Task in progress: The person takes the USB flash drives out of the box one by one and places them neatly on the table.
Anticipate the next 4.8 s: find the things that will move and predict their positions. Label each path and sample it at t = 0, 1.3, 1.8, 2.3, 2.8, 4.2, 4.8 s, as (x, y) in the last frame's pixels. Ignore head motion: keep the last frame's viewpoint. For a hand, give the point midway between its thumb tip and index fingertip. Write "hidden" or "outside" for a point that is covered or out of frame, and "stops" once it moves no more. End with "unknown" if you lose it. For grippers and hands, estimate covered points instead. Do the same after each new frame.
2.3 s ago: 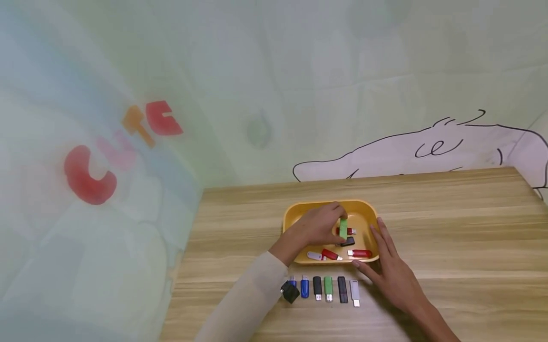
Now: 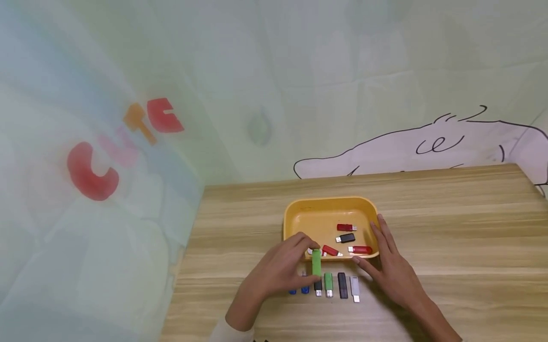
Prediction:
light green USB flash drive: (317, 262) (296, 292) (293, 303) (292, 310) stops
left hand: (308, 262) (289, 291) (286, 301) (285, 308) (286, 310) (294, 252) (310, 237)

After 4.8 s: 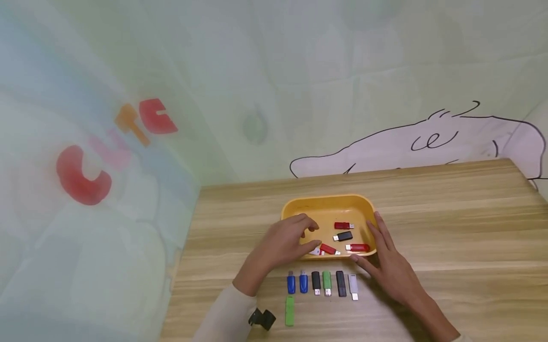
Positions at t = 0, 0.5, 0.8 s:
left hand: (308, 236) (324, 234) (328, 233)

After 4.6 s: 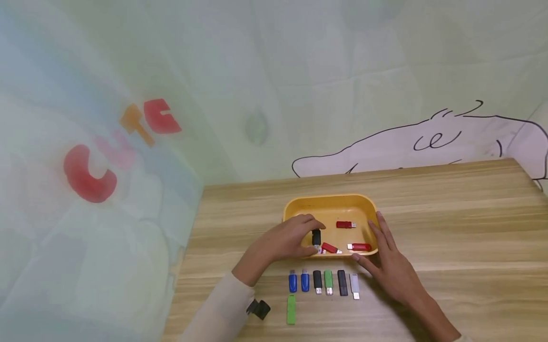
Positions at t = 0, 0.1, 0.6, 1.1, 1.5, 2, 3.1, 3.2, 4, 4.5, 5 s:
black USB flash drive: (316, 238) (315, 240) (308, 248) (302, 257) (296, 265) (301, 279) (307, 301) (307, 304) (304, 310) stops
left hand: (310, 240) (308, 240) (301, 248) (296, 256) (291, 264) (296, 278) (301, 300) (302, 301) (300, 309) stops

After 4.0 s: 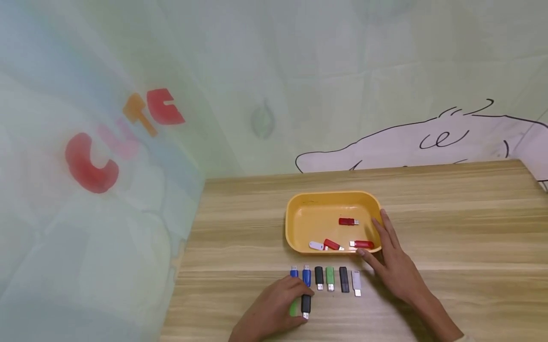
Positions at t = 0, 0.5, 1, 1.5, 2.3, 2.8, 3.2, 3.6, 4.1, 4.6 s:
left hand: (301, 306) (301, 305) (304, 303) (306, 272) (317, 244) (328, 230) (332, 224) (337, 222) stops

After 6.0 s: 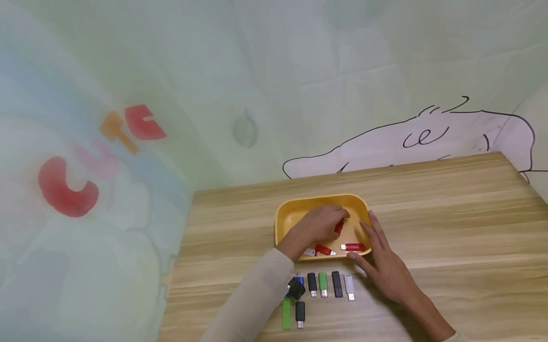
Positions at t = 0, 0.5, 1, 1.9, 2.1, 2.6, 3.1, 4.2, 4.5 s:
dark red USB flash drive: (340, 226) (339, 227) (336, 229) (332, 236) (332, 237) (330, 243) (325, 251) (314, 270) (311, 277)
left hand: (332, 225) (333, 228) (329, 231) (324, 236) (323, 237) (323, 243) (317, 250) (306, 269) (304, 276)

